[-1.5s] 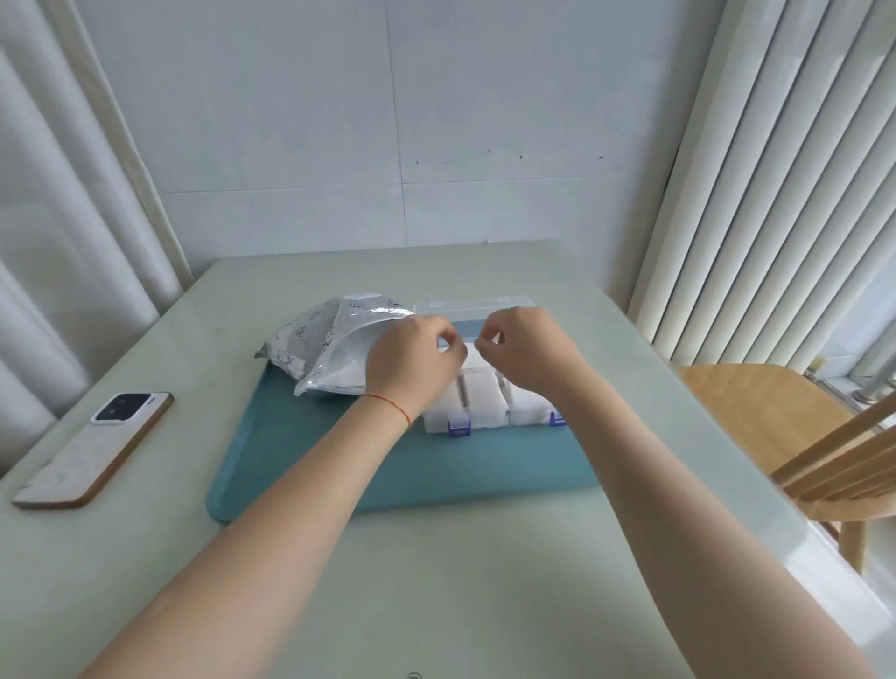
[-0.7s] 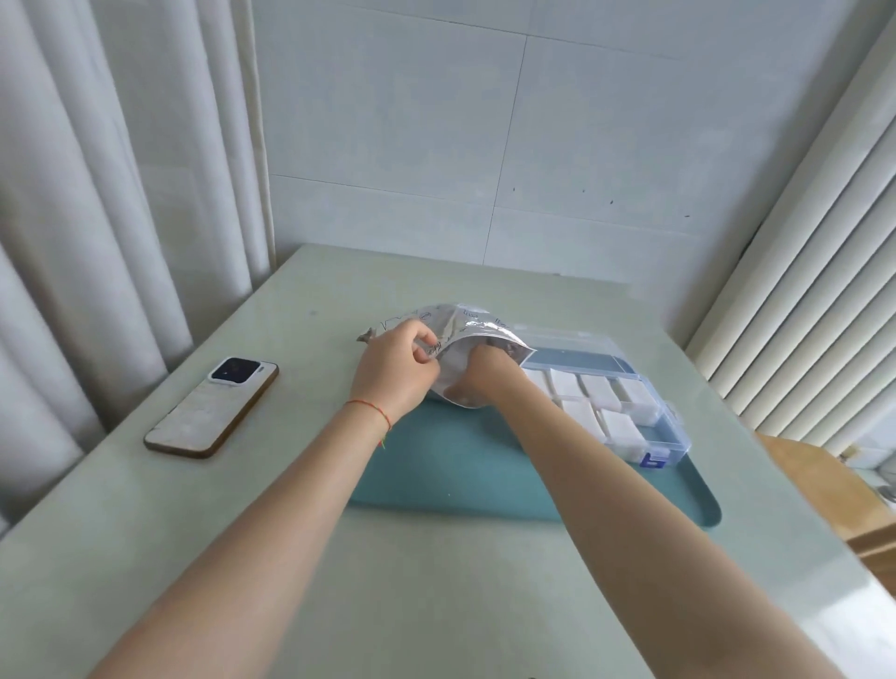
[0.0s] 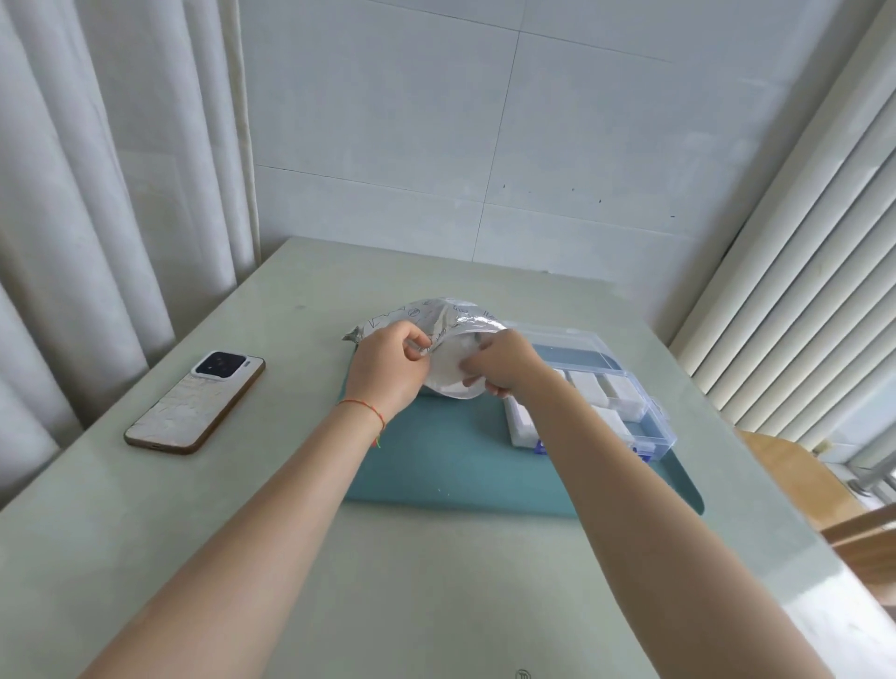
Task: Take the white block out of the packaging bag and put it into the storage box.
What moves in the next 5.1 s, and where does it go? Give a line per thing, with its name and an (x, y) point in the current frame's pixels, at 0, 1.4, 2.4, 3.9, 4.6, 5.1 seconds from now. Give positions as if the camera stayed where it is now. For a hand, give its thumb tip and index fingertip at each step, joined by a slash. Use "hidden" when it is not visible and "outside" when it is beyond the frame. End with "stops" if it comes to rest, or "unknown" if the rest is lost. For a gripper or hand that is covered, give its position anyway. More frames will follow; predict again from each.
stack of white pads: hidden (553, 339) (545, 346) (559, 370) (545, 341) (531, 357)
left hand: (422, 357)/(429, 348) (525, 328)/(542, 330) (552, 368)/(553, 351) (550, 354)/(562, 357) (543, 338)/(550, 336) (533, 345)/(540, 346)
right hand: (471, 368)/(471, 373) (571, 351)/(576, 354) (570, 334)/(574, 339) (559, 343)/(557, 340) (574, 346)/(573, 348) (600, 324)/(601, 322)

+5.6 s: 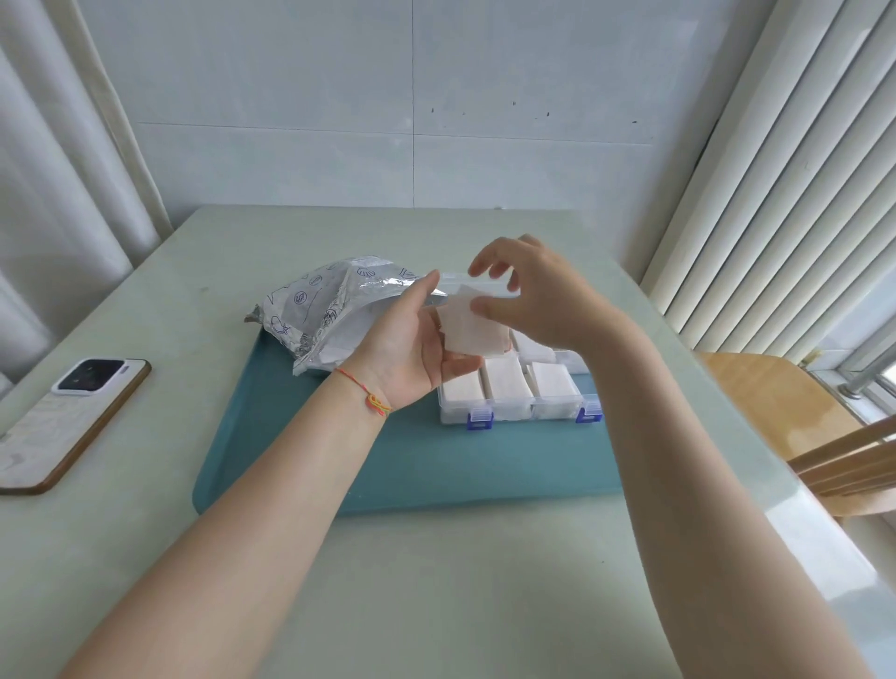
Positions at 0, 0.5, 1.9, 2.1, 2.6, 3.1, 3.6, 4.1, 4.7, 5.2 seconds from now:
stack of white pads: (473, 323) (445, 307) (456, 301) (449, 312) (444, 314) (440, 324) (439, 314) (430, 322) (450, 311) (572, 302)
left hand: (440, 274)/(488, 309) (444, 262)/(482, 290) (484, 343)/(486, 305) (483, 336)/(486, 293) (429, 248)/(476, 291) (461, 303)/(485, 285) (461, 265)/(497, 269) (423, 228)/(488, 278) (426, 226)/(517, 279) (535, 277)/(547, 336)
right hand: (472, 302)/(471, 276) (428, 345)/(439, 281) (473, 269)/(461, 270) (508, 227)/(501, 223) (469, 291)/(464, 293) (411, 373)/(417, 263) (416, 342)/(433, 284) (419, 355)/(419, 285) (459, 293)/(455, 296) (584, 284)/(578, 294)

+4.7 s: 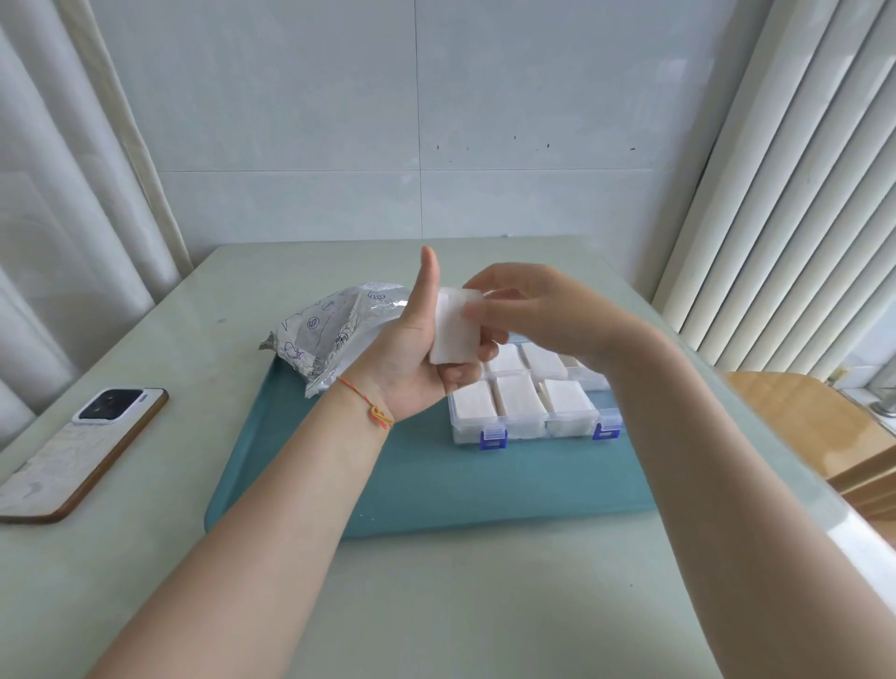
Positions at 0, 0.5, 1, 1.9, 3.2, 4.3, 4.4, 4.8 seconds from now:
silver foil packaging bag: (336, 332) (336, 332) (336, 332) (336, 332) (352, 321) (302, 335) stops
stack of white pads: (458, 326) (572, 315) (572, 372) (550, 392) (576, 394) stops
left hand: (431, 245)/(522, 292) (541, 291)/(556, 351) (544, 346)/(560, 349) (571, 408)/(555, 385) (337, 359)/(342, 353) (352, 350)/(363, 349) (358, 352)/(367, 347) (352, 350)/(366, 334)
right hand: (466, 309)/(462, 312) (590, 297)/(585, 307) (588, 353)/(600, 343) (565, 391)/(567, 380) (397, 369)/(393, 360) (419, 333)/(425, 337) (405, 333)/(417, 341) (395, 336)/(415, 341)

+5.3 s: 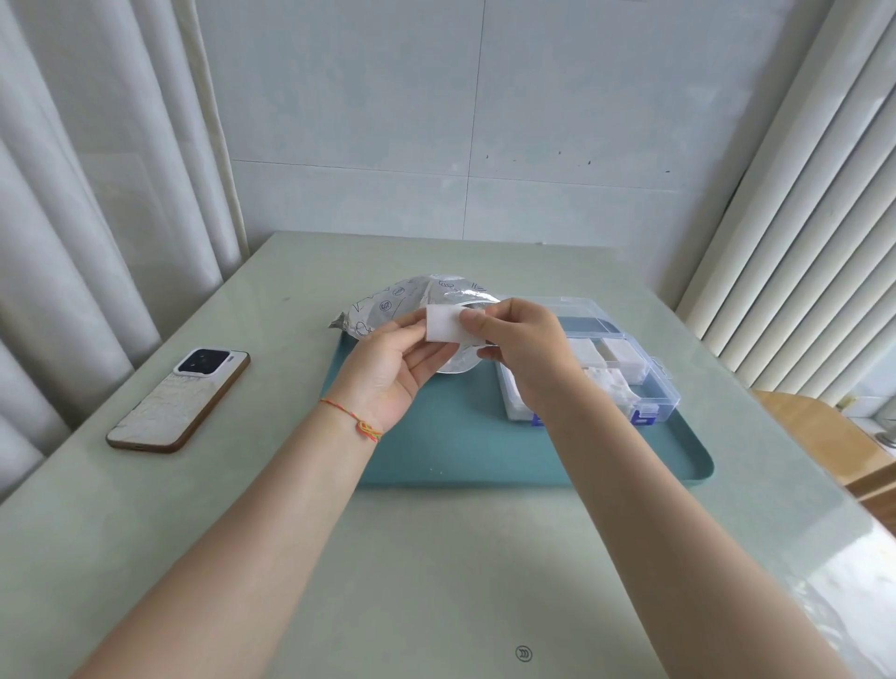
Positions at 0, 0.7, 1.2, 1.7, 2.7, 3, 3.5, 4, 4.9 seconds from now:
stack of white pads: (449, 323) (393, 321) (395, 328) (392, 324) (473, 351) (466, 352) (455, 378) (466, 353) (455, 363)
left hand: (432, 322)/(452, 308) (373, 319)/(376, 317) (378, 327)/(381, 323) (374, 323)/(379, 319) (447, 344)/(473, 334) (461, 351)/(474, 337) (447, 356)/(478, 349) (451, 371)/(454, 351) (436, 378)/(450, 359)
right hand: (463, 314)/(483, 325) (454, 346)/(454, 351) (410, 330)/(414, 322) (469, 336)/(453, 334) (495, 344)/(506, 354) (490, 339)/(489, 354) (498, 359)/(481, 355) (512, 352)/(493, 343) (500, 354)/(487, 355)

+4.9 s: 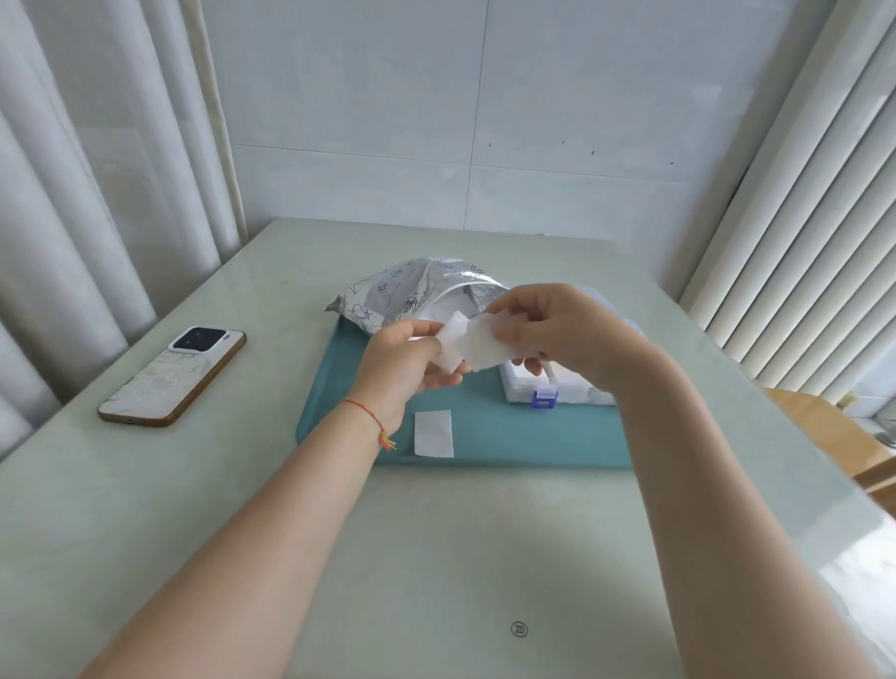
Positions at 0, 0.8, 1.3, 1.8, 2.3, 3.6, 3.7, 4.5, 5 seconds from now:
stack of white pads: (454, 342) (490, 349) (488, 356) (475, 349) (482, 357) (456, 380) (440, 377) (448, 364) (457, 385)
single white pad: (434, 434) (434, 434) (434, 434) (434, 434) (434, 434) (434, 434) (434, 434) (459, 360) hidden
left hand: (435, 356)/(449, 337) (478, 359)/(485, 336) (473, 365)/(485, 346) (458, 364)/(475, 344) (458, 349)/(482, 351) (488, 344)/(499, 364) (471, 349)/(473, 354) (449, 293)/(485, 342) (479, 321)/(499, 367)
right hand: (500, 330)/(487, 331) (513, 329)/(494, 331) (506, 335)/(483, 333) (548, 318)/(523, 302) (510, 332)/(486, 331) (464, 355)/(488, 351) (462, 360)/(487, 354) (473, 343)/(481, 347) (467, 355)/(480, 351)

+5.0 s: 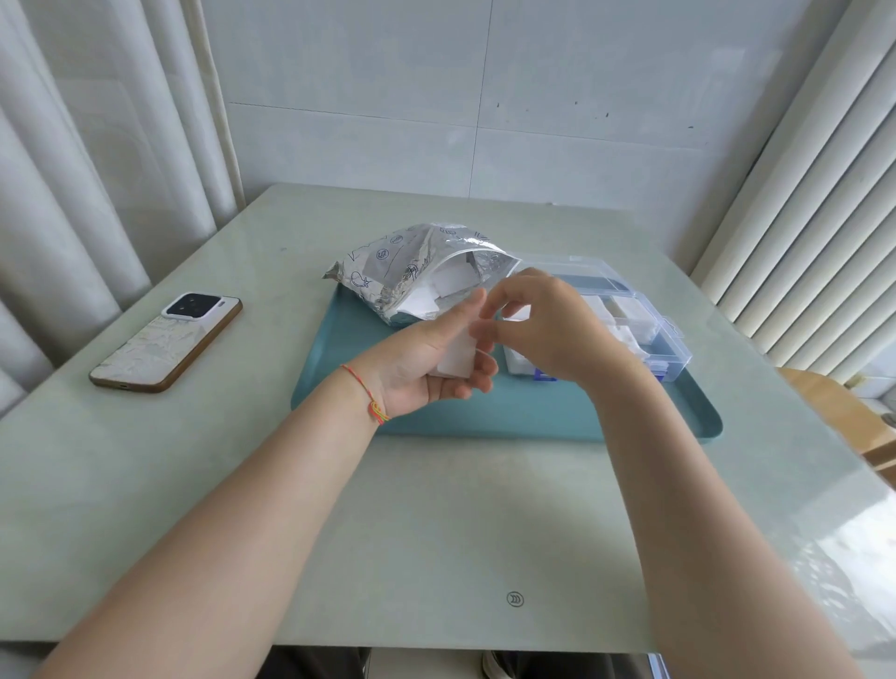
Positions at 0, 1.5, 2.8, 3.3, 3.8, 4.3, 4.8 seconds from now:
silver foil packaging bag: (420, 270) (420, 270) (420, 270) (428, 250) (419, 255) (438, 266) (437, 267)
stack of white pads: (456, 353) (677, 330) hidden (641, 345) stops
left hand: (482, 288)/(502, 337) (647, 373)/(630, 355) (508, 257)/(506, 269) (402, 277)/(411, 271) (403, 274)/(406, 267) (388, 246)/(388, 256) (379, 261)/(381, 265)
right hand: (469, 324)/(482, 320) (661, 308)/(646, 309) (542, 279)/(536, 291) (416, 295)/(421, 296) (451, 283)/(447, 282) (485, 286)/(455, 296) (424, 311)/(428, 298)

